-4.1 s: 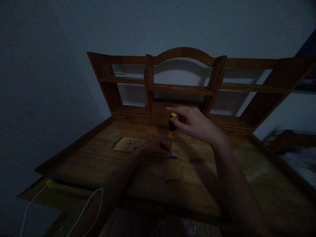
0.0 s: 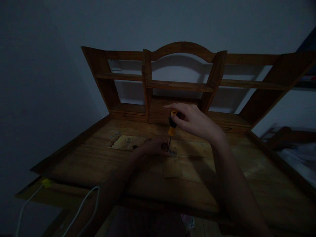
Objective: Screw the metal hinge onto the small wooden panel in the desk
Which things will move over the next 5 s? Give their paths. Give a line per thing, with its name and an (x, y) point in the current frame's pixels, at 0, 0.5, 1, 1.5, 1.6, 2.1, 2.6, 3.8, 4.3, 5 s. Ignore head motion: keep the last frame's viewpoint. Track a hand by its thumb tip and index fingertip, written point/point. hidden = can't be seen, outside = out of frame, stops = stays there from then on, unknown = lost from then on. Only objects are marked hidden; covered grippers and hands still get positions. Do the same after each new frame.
right hand: (174, 116)/(163, 108) (173, 116)/(164, 109) (169, 116)/(164, 108) (171, 117)/(164, 106) (170, 117)/(166, 108) (170, 113)/(165, 109) (170, 113)/(165, 109) (174, 114)/(170, 110) (170, 114)/(176, 114) (172, 114)/(176, 115)

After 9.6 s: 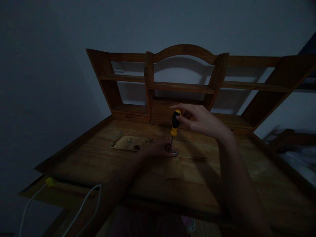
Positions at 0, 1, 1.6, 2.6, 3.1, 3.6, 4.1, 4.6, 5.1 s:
right hand: (179, 118)/(170, 110) (178, 119)/(171, 111) (179, 119)/(173, 106) (171, 119)/(169, 112) (170, 119)/(169, 112) (176, 118)/(169, 111) (173, 119)/(171, 113) (172, 118)/(175, 116) (172, 117)/(171, 114)

